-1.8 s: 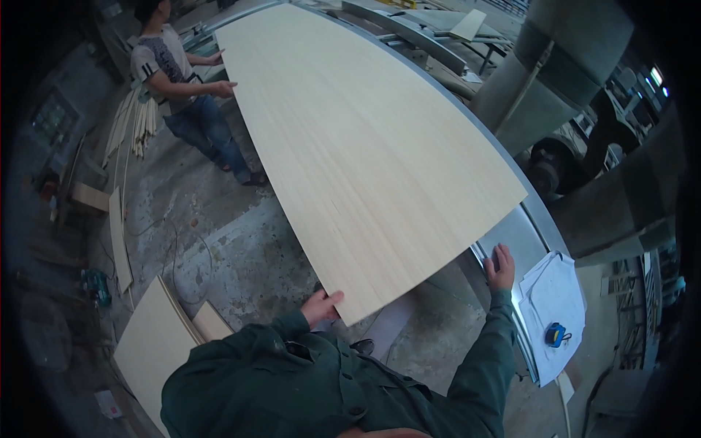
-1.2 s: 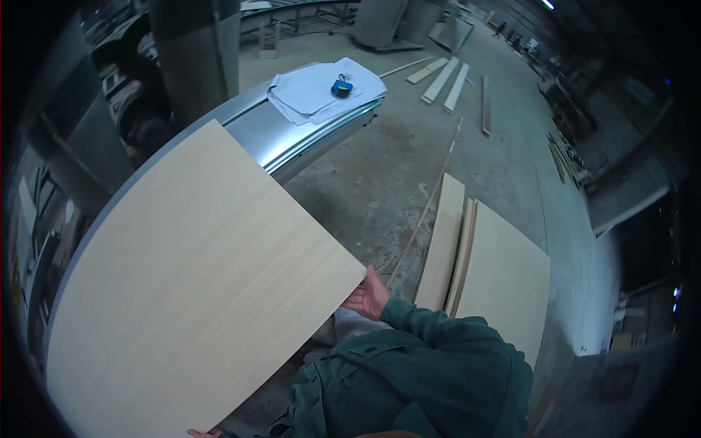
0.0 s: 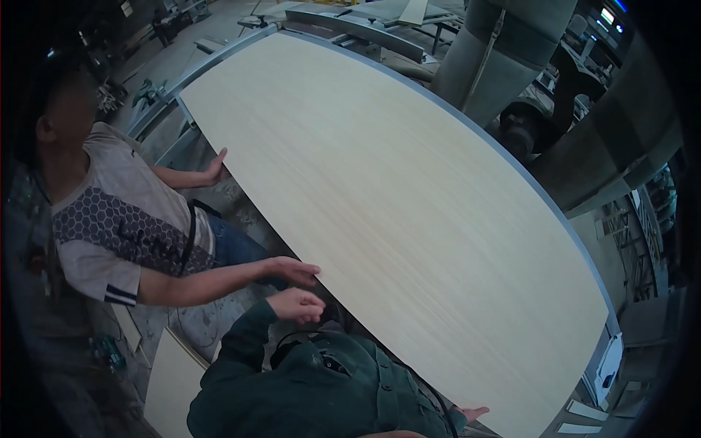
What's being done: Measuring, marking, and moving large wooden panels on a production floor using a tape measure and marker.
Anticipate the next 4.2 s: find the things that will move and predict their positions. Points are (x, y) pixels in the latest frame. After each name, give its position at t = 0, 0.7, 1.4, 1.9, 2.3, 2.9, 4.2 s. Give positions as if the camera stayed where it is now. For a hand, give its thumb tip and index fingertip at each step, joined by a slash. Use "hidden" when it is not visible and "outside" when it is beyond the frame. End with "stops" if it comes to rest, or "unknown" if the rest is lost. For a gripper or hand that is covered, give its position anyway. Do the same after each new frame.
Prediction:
large light plywood panel: (383, 214) (392, 199) (398, 166) (403, 160) (414, 158) (420, 152) (423, 148)
left hand: (315, 293)/(319, 296) (255, 202)/(269, 204) (283, 172)/(294, 173) (291, 161)/(303, 164) (299, 160)/(307, 162) (308, 158)/(316, 160) (343, 172)/(343, 173)
right hand: (490, 407)/(485, 395) outside/(498, 437) outside (483, 426)/(495, 428) (490, 404)/(501, 408) (502, 383)/(509, 388) (517, 357)/(519, 363)

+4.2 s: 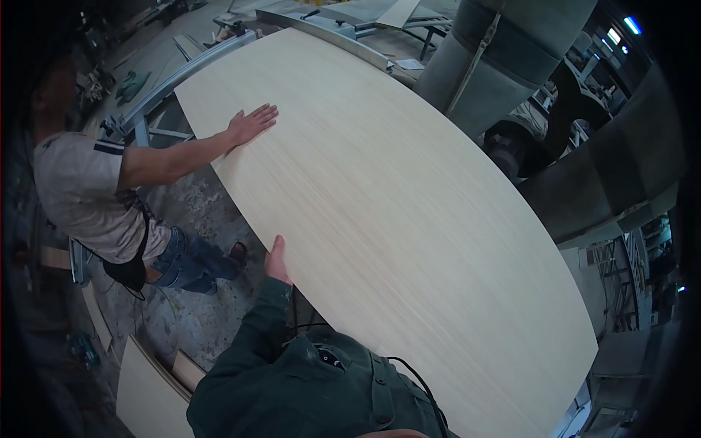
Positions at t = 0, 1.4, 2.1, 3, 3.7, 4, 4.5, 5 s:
large light plywood panel: (378, 203) (377, 198) (386, 211) (349, 178) (349, 172) (352, 173) (348, 169) (347, 164)
left hand: (281, 238)/(285, 233) (280, 232)/(276, 228) (277, 217)/(276, 212) (253, 207)/(254, 203) (251, 201)/(254, 199) stops
right hand: (458, 412)/(462, 414) (474, 401)/(474, 397) (469, 408)/(463, 397) (460, 428)/(466, 412) (462, 421)/(458, 416) (465, 421)/(459, 418) (464, 417)/(460, 411) (458, 418)/(463, 406)

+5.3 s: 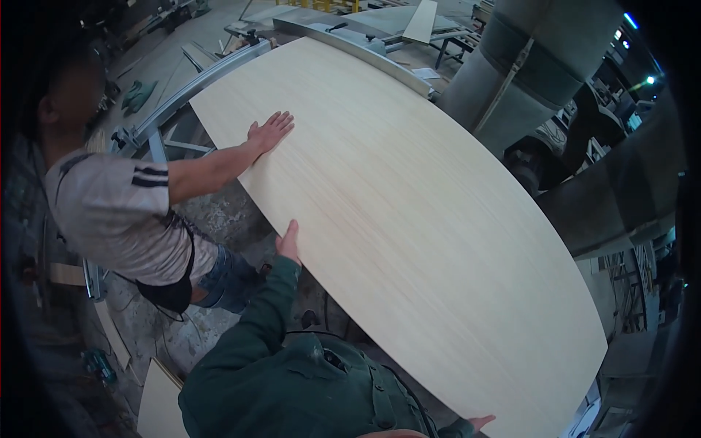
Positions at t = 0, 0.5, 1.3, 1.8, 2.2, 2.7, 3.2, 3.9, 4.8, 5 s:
large light plywood panel: (400, 203) (393, 213) (354, 183) (350, 177) (340, 139) (393, 168) (375, 155) (352, 173) (366, 174) (369, 172)
left hand: (293, 220)/(288, 219) (287, 253)/(286, 247) (293, 282)/(288, 290) (318, 125)/(318, 117) (332, 67)/(331, 56) unknown
right hand: (496, 415)/(487, 409) (480, 435)/(486, 423) (468, 316)/(488, 316) (422, 204)/(445, 194) (428, 223)/(447, 207) (416, 213)/(439, 201) (425, 219)/(444, 204) (473, 418)/(485, 414) (475, 409)/(468, 411) unknown

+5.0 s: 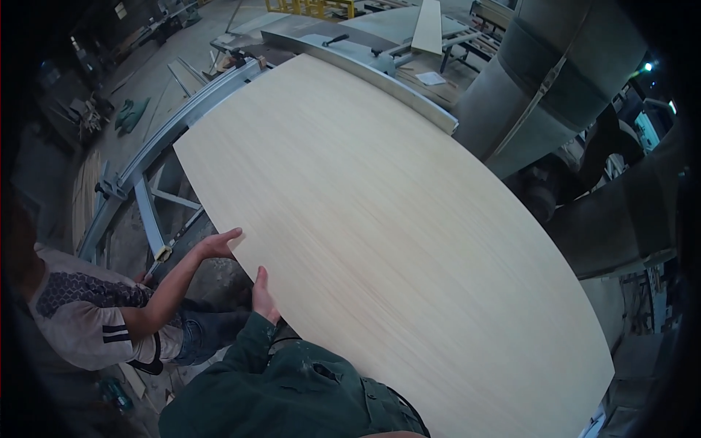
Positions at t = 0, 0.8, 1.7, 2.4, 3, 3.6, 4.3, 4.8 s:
large light plywood panel: (383, 235) (378, 234) (367, 227) (367, 223) (393, 245) (426, 298) (450, 312) (456, 315)
left hand: (260, 268)/(275, 263) (254, 265)/(271, 261) (251, 251)/(266, 248) (245, 239)/(261, 235) (237, 233)/(253, 230) (412, 392)/(401, 378) (389, 384)/(378, 372) (385, 379)/(377, 366)

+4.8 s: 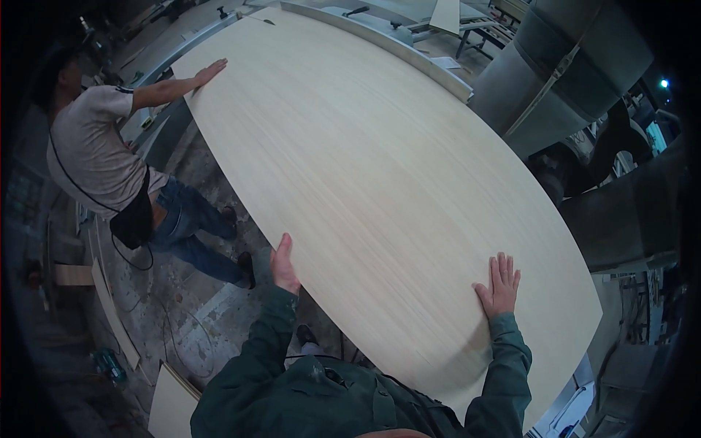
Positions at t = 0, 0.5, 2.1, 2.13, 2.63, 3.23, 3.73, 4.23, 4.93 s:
large light plywood panel: (367, 164) (367, 182) (478, 282) (475, 279) (433, 277) (425, 262) (434, 280) (452, 291) (475, 317)
left hand: (286, 236)/(286, 229) (291, 253)/(297, 244) (360, 347)/(373, 334) (358, 347)/(370, 334) (355, 347)/(357, 333) (356, 340)/(356, 327) (355, 337)/(353, 323) (354, 331)/(357, 319) (456, 437)/(452, 424)
right hand: (476, 286)/(495, 258) (474, 281)/(492, 253) (531, 386)/(548, 363) stops

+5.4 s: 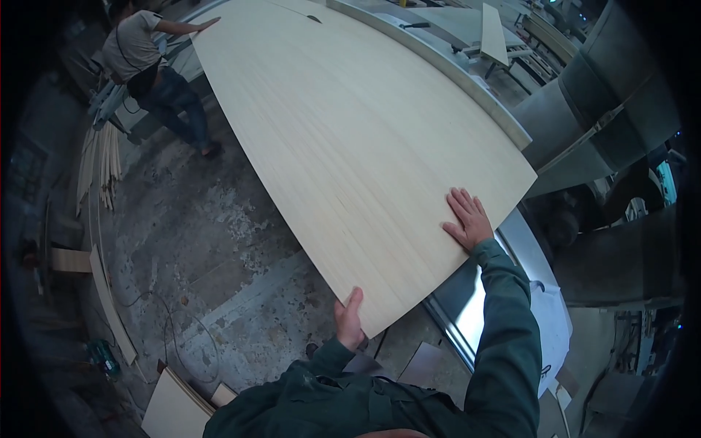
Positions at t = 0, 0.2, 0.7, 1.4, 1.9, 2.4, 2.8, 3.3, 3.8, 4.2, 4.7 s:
large light plywood panel: (334, 109) (338, 110) (344, 113) (356, 119) (364, 124) (374, 130) (384, 137) (394, 147) (405, 149) (403, 146) (383, 121)
left hand: (356, 290)/(355, 283) (356, 289)/(354, 283) (357, 285)/(354, 278) (364, 279)/(360, 272) (361, 276)/(357, 266) (357, 272)/(355, 261) (353, 268)/(352, 257) (346, 268)/(347, 256) (339, 271)/(338, 259) (331, 266)/(332, 254) (421, 240)/(426, 208)

